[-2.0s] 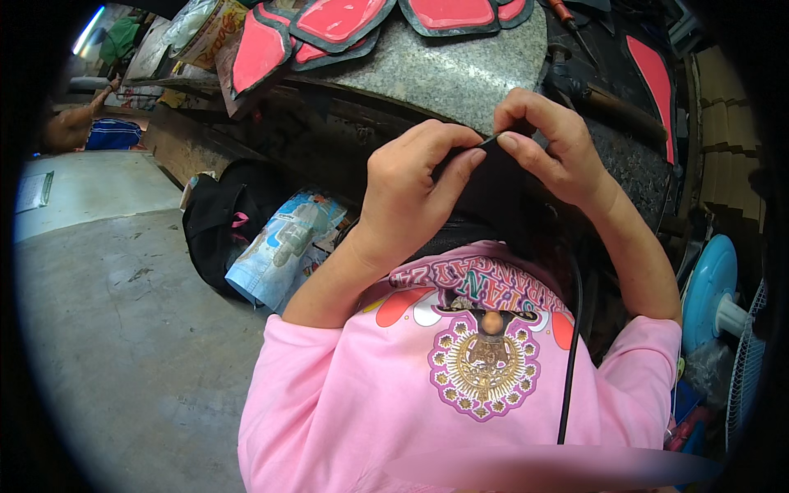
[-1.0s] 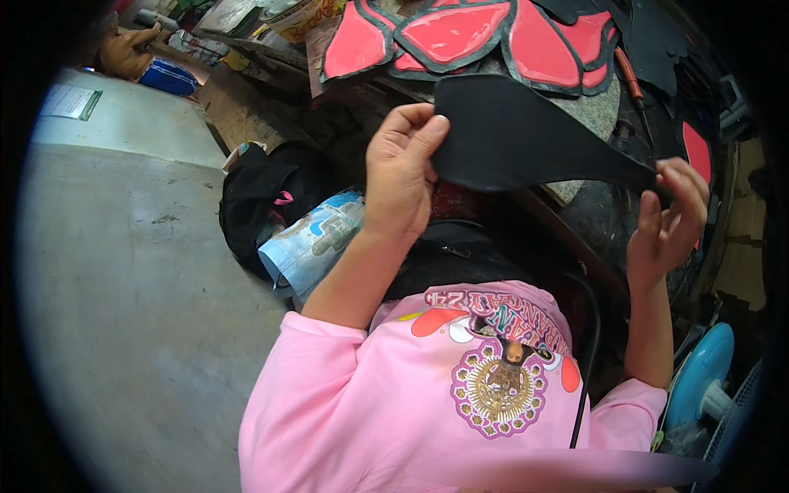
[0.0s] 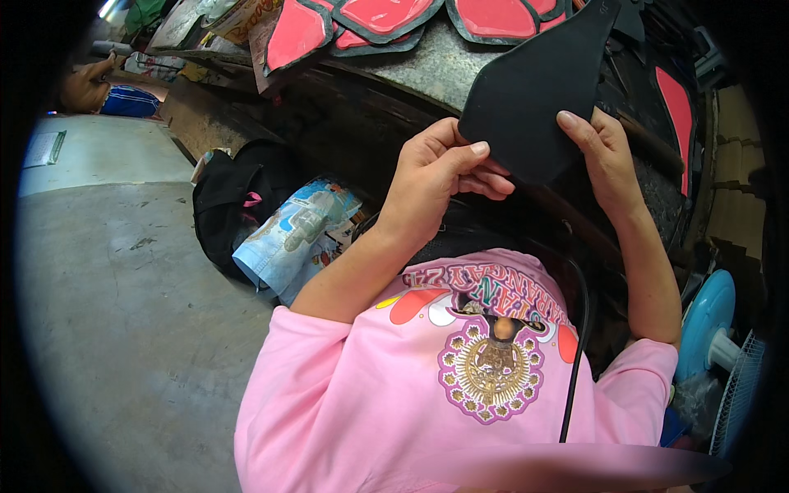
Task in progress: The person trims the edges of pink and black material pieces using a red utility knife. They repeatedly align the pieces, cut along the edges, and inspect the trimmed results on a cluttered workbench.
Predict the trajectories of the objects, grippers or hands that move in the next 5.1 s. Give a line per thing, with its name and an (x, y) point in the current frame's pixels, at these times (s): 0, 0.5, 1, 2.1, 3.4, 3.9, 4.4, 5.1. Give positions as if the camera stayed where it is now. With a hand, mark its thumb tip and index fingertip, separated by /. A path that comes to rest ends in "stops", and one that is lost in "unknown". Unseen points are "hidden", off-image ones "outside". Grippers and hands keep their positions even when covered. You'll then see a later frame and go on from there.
black tapered leather piece: (538, 101) (542, 99) (535, 102) (536, 102) (524, 92) (520, 98) (498, 82) (474, 84)
left hand: (480, 139)/(490, 145) (468, 128)/(493, 135) (469, 136)/(487, 140) (467, 132)/(482, 135) (468, 132)/(484, 128) (465, 135)/(479, 145) (448, 118)/(464, 127) (472, 146)/(481, 135)
right hand: (561, 115)/(542, 113) (554, 121)/(547, 108) (583, 84)/(550, 98) (564, 111)/(546, 93) (560, 133)/(539, 85) (559, 138)/(538, 88) (578, 99)/(530, 94) (542, 127)/(532, 126)

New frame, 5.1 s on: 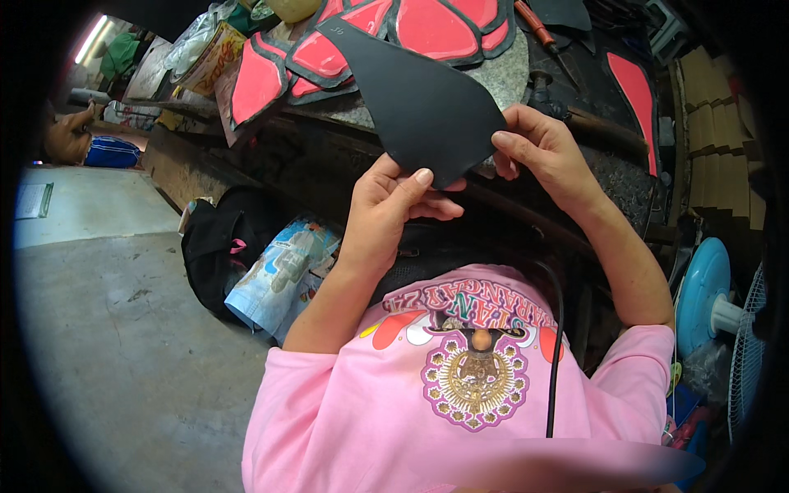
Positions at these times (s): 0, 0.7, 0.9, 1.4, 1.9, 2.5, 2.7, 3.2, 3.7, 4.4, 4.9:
black tapered leather piece: (422, 108) (439, 112) (430, 100) (465, 94) (457, 100) (449, 89) (449, 88) (455, 89) (466, 93) (474, 101) (475, 98)
wooden-handled cobbler's hammer: (583, 121) (583, 121) (583, 121) (583, 121) (582, 116) (600, 87) (551, 116) (576, 149) (633, 124) (564, 116) (589, 93)
left hand: (426, 169)/(436, 156) (437, 179)/(448, 165) (430, 173)/(440, 159) (433, 79)/(420, 46) (436, 63)/(423, 39) (424, 48)/(415, 31) (423, 47)/(413, 29) (433, 48)/(415, 33) (435, 52)/(416, 50) (448, 62)/(424, 52) (450, 60)/(426, 45)
right hand: (491, 138)/(484, 138) (509, 126)/(498, 144) (503, 127)/(490, 136) (513, 126)/(498, 120) (612, 141)/(618, 110) (618, 135)/(614, 98) (585, 146)/(587, 106) (602, 183)/(603, 144) (612, 180)/(617, 135) (587, 166)/(588, 120) (595, 161)/(596, 115)

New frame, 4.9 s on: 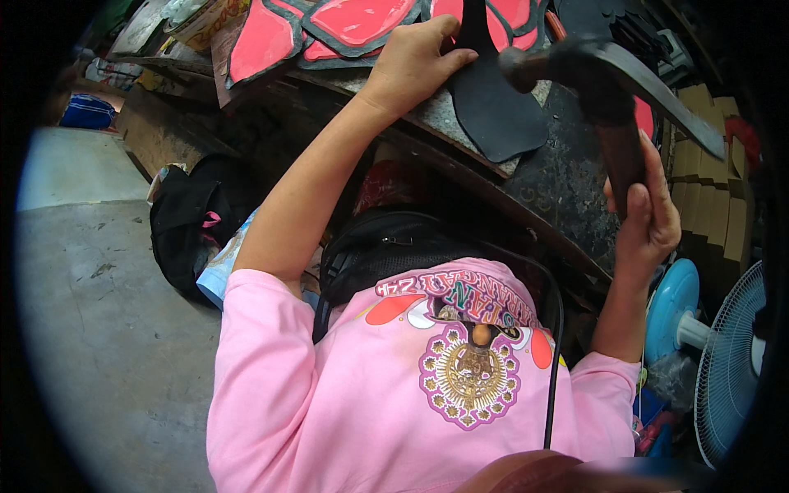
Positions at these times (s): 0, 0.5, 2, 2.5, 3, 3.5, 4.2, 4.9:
black tapered leather piece: (492, 99) (490, 93) (470, 136) (421, 130) (421, 127) (422, 123) (430, 117) (423, 111)
wooden-handled cobbler's hammer: (613, 121) (636, 153) (549, 122) (565, 119) (572, 115) (593, 126) (560, 134) (621, 116)
left hand: (476, 57)/(453, 37) (470, 51)/(453, 26) (438, 117)/(430, 91) (374, 113)/(386, 77) (373, 104)/(388, 70) (377, 101)/(392, 72) (389, 94)/(402, 68) (379, 89)/(391, 63)
right hand: (608, 184)/(615, 142) (623, 194)/(631, 160) (575, 156)/(579, 121) (596, 152)/(603, 116) (598, 152)/(603, 122) (614, 170)/(623, 139) (580, 174)/(585, 141) (638, 165)/(646, 136)

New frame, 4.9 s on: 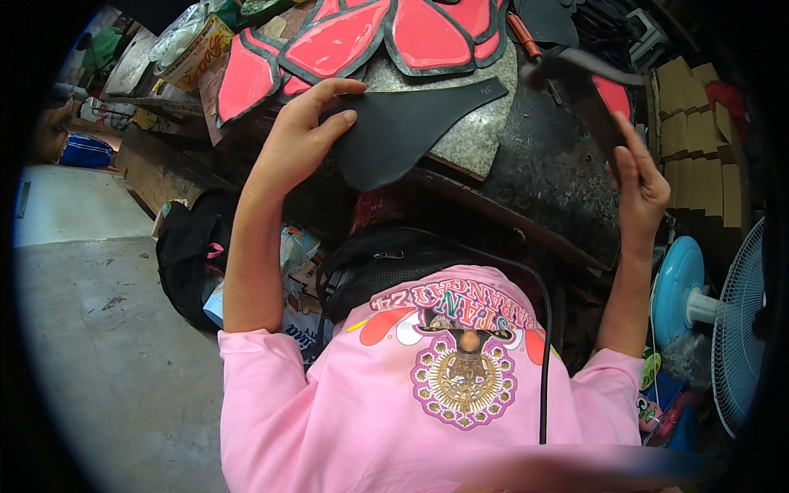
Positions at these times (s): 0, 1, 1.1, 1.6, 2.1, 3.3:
black tapered leather piece: (397, 129) (447, 95) (448, 91) (456, 88) (444, 85) (451, 94)
wooden-handled cobbler's hammer: (588, 102) (546, 97) (520, 118) (514, 135) (514, 125) (537, 113)
left hand: (353, 115)/(362, 88) (415, 82)/(416, 58) (418, 74)/(418, 51) (421, 75)/(419, 51) (423, 76)/(420, 56) (417, 80)/(421, 58)
right hand: (612, 148)/(616, 117) (575, 145)/(574, 115) (551, 152)/(548, 122) (551, 166)/(550, 130) (555, 161)/(554, 120) (567, 143)/(564, 115)

